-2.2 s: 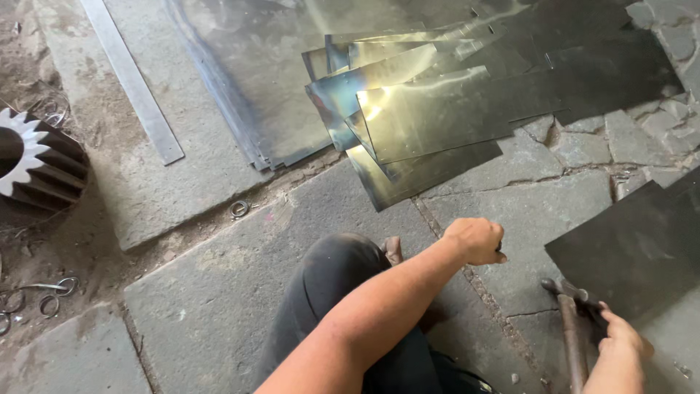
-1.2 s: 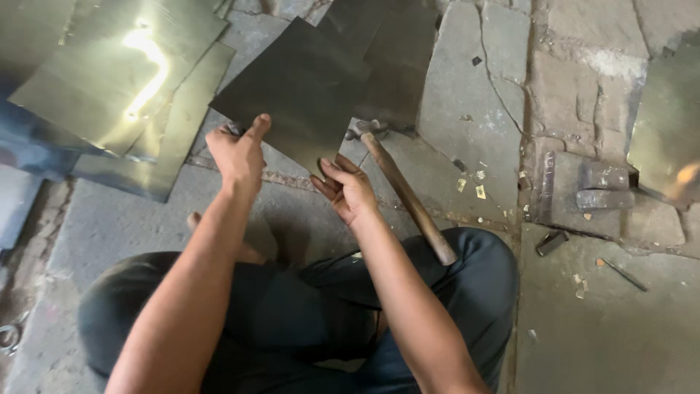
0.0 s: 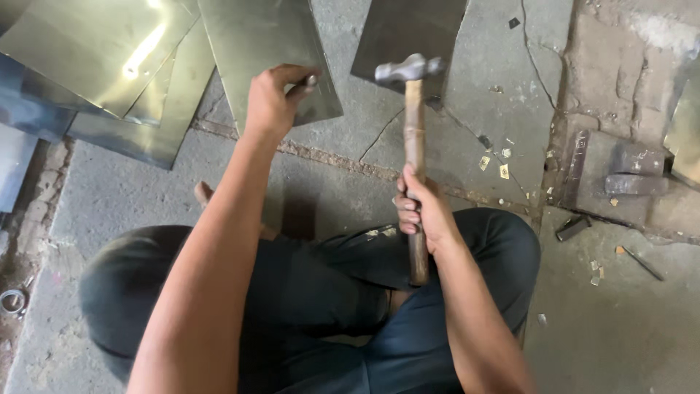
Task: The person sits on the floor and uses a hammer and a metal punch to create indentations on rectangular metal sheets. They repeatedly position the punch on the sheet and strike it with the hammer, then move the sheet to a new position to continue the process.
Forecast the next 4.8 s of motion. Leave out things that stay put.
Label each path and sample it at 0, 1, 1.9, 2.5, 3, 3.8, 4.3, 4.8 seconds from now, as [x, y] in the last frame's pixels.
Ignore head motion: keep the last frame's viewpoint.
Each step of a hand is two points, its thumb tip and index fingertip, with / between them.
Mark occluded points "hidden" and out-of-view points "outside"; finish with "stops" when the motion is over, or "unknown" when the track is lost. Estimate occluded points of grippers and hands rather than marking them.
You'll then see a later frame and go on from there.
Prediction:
ball-peen hammer with wooden handle: [415, 153] [397, 149] [406, 151] [394, 130] [410, 142] [406, 144] [404, 136] [439, 145]
small steel punch: [302, 86] [311, 67] hidden hidden hidden hidden hidden hidden
left hand: [308, 86]/[306, 74] [325, 74]/[321, 70] [323, 81]/[319, 78] [330, 85]/[327, 78] [326, 65]/[319, 69] [331, 81]/[327, 80] [336, 80]/[331, 78] [285, 55]/[276, 57]
right hand: [410, 168]/[404, 190] [383, 157]/[391, 175] [390, 152]/[395, 170] [398, 145]/[390, 173] [411, 148]/[405, 179] [404, 146]/[401, 175] [406, 145]/[399, 173] [441, 168]/[454, 183]

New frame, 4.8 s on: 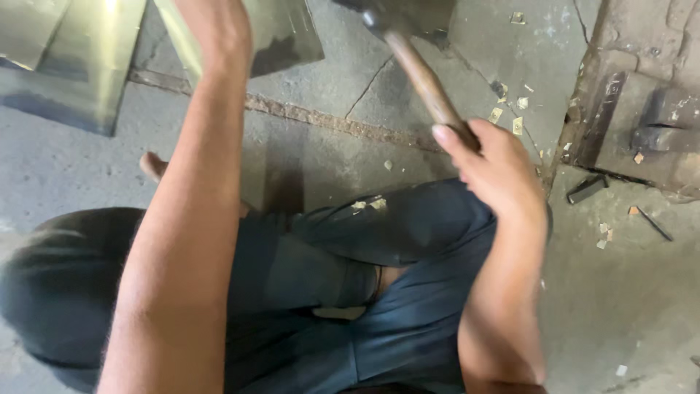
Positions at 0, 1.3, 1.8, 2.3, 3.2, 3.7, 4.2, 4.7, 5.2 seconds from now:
ball-peen hammer with wooden handle: [437, 104] [473, 150] [473, 150] [473, 150] [473, 150] [473, 150] [473, 150] [479, 112] [397, 129]
small steel punch: hidden [168, 66] hidden hidden hidden hidden [160, 29] [219, 2] outside
long notched metal sheet with blue-tinted end: [268, 22] outside outside outside outside outside outside outside outside
left hand: outside [202, 58]/[172, 75] [219, 129]/[247, 96] [101, 104]/[65, 90] unknown
right hand: [438, 136]/[454, 152] [310, 36]/[328, 45] [211, 143]/[217, 146] outside [468, 127]/[476, 94] [355, 36]/[358, 29] [343, 97]/[343, 96] [471, 117]/[461, 125] [382, 124]/[387, 152]

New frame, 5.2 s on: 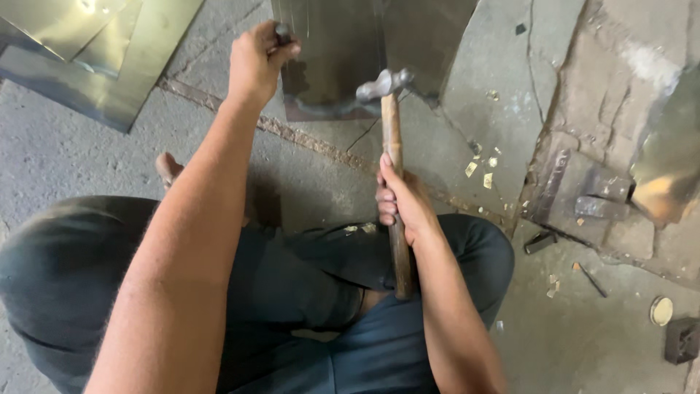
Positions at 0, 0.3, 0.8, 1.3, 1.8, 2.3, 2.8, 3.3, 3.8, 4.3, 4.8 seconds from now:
ball-peen hammer with wooden handle: [394, 164] [392, 165] [385, 168] [345, 111] [389, 166] [382, 161] [381, 157] [390, 138] [379, 129] [442, 144] [471, 176]
small steel punch: [282, 34] [281, 37] [283, 36] [287, 46] [276, 15] [299, 38] [297, 42] [301, 39] [301, 43] [276, 71] [242, 109]
long notched metal sheet with blue-tinted end: [334, 38] [334, 38] [334, 38] [334, 38] [334, 38] [334, 38] [334, 38] [334, 38] [334, 38] [334, 38] [348, 1]
left hand: [296, 49]/[287, 37] [294, 51]/[287, 44] [296, 50]/[288, 42] [297, 60]/[294, 46] [301, 25]/[295, 17] [310, 50]/[303, 42] [308, 53]/[304, 44] [310, 53]/[302, 42] [311, 55]/[304, 43] outside [286, 115]/[246, 128]
right hand: [383, 158]/[383, 182] [377, 158]/[382, 180] [366, 166]/[377, 180] [334, 116]/[338, 148] [382, 154]/[378, 181] [368, 145]/[374, 170] [364, 145]/[369, 168] [388, 134]/[378, 160] [380, 131]/[369, 161] [422, 157]/[445, 162] [372, 119]/[401, 106]

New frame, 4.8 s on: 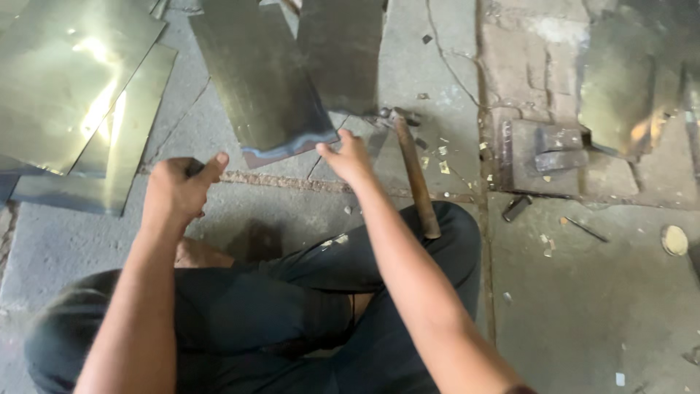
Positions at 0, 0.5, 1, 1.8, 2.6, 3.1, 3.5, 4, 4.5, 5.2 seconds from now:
ball-peen hammer with wooden handle: [413, 172] [413, 172] [413, 172] [413, 172] [413, 172] [413, 172] [413, 172] [407, 155] [337, 173] [326, 169]
small steel punch: [195, 167] [194, 139] hidden hidden hidden [185, 120] [192, 152] [192, 139] [192, 127] [199, 134]
long notched metal sheet with blue-tinted end: [257, 66] [221, 68] [48, 56] hidden hidden [24, 88] [24, 88] [24, 88] [24, 88] hidden
long notched dark metal sheet: [341, 49] [341, 49] [341, 49] [330, 74] [334, 58] [280, 75] [186, 68] [210, 94] [217, 127] [217, 127]
left hand: [229, 161]/[204, 181] [221, 134]/[198, 146] outside/[18, 97] unknown
right hand: [319, 147]/[341, 129] [315, 133]/[322, 140] [110, 133]/[112, 126] [359, 112]/[359, 115] [357, 98]/[358, 96] [309, 172]/[310, 164] [340, 132]/[341, 120] [383, 155]/[394, 156] [333, 156]/[329, 180] [314, 164]/[323, 184]

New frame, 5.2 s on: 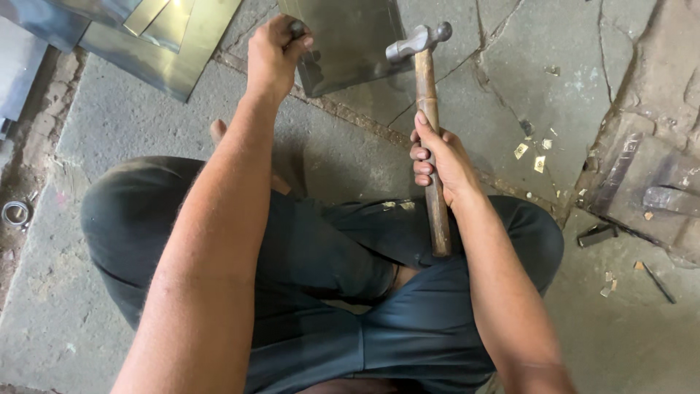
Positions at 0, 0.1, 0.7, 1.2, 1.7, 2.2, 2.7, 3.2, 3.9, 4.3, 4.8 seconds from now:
ball-peen hammer with wooden handle: [430, 126] [429, 126] [420, 131] [419, 132] [417, 132] [365, 92] [407, 140] [393, 137] [378, 105] [502, 155] [507, 162]
small steel punch: [295, 31] [295, 29] [295, 29] [294, 28] [296, 28] [293, 38] [305, 28] [307, 34] [317, 44] [312, 56] [304, 71]
long notched dark metal sheet: [348, 33] [348, 33] [348, 33] [348, 33] [348, 33] [348, 33] [348, 33] [348, 33] [348, 33] [348, 33] [349, 3]
left hand: [308, 41]/[302, 33] [309, 40]/[302, 33] [309, 40]/[302, 30] [308, 39]/[302, 31] [309, 40]/[302, 31] [307, 51]/[297, 37] [319, 38]/[311, 26] [320, 47]/[314, 34] [325, 54]/[318, 42] [295, 48]/[271, 59] [324, 68]/[314, 87]
right hand: [419, 115]/[417, 140] [417, 116]/[416, 141] [406, 123]/[409, 145] [404, 124]/[408, 146] [402, 126]/[407, 148] [356, 107]/[361, 128] [398, 130]/[397, 153] [386, 128]/[386, 154] [372, 103]/[376, 128] [477, 149]/[501, 153] [362, 117]/[358, 109]

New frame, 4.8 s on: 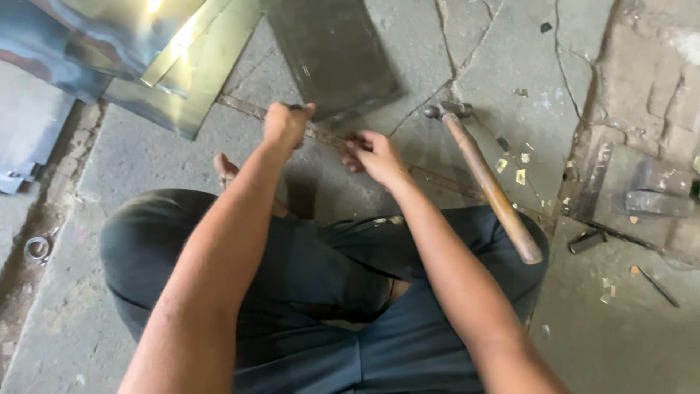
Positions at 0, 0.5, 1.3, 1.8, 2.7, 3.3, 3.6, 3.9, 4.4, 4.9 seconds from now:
ball-peen hammer with wooden handle: [488, 178] [488, 178] [488, 178] [488, 178] [475, 157] [474, 154] [476, 154] [475, 154] [448, 137] [413, 142]
small steel punch: [295, 107] [533, 249] [187, 63] [241, 70] [313, 79] [314, 78] [315, 77] [315, 78] [320, 81] [312, 60]
long notched dark metal sheet: [328, 49] [439, 80] outside [271, 25] [282, 81] stops
left hand: [313, 104]/[305, 120] [512, 238]/[529, 232] [209, 29]/[221, 24] [326, 48]/[338, 71] [323, 90]/[321, 84] [323, 87]/[320, 81] [324, 88]/[321, 81] [324, 89]/[321, 82] [329, 91]/[326, 82] [331, 75]/[330, 70]
right hand: [349, 144]/[346, 138] [436, 111]/[440, 109] unknown

